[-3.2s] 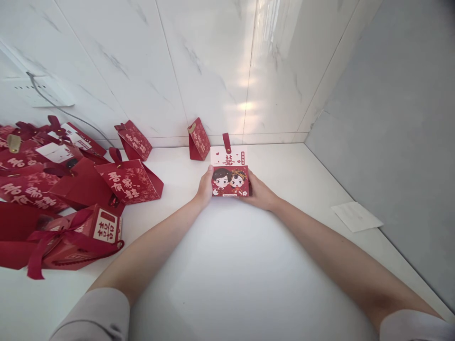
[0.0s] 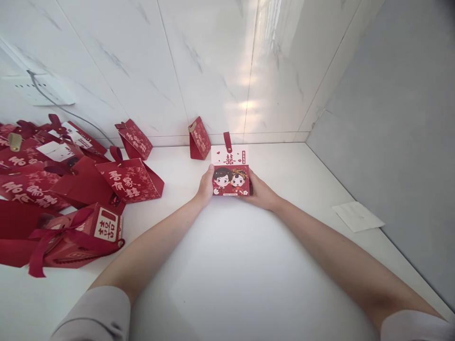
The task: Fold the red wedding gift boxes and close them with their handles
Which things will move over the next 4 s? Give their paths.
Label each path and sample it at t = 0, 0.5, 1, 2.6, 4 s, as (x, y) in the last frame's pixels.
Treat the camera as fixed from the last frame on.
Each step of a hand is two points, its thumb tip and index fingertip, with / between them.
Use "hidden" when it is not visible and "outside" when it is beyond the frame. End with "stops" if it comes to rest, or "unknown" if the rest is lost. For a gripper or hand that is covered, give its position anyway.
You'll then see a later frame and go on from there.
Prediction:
red gift box with cartoon couple: (230, 174) (230, 175) (230, 174) (226, 178) (230, 163)
right hand: (237, 197)/(240, 166) (238, 197)/(240, 167) (238, 197)/(241, 166) (240, 191)/(236, 180) (244, 184)/(241, 169)

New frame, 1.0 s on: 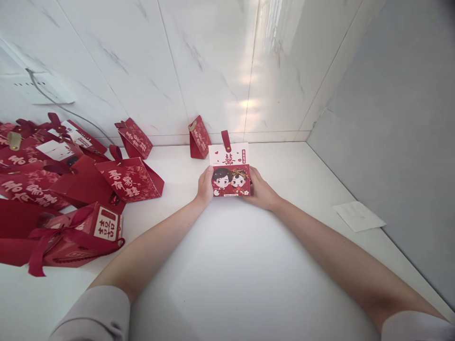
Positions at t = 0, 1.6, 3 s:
red gift box with cartoon couple: (230, 173) (226, 178) (230, 162)
right hand: (238, 196)/(241, 165) (240, 191)/(236, 179) (244, 184)/(241, 168)

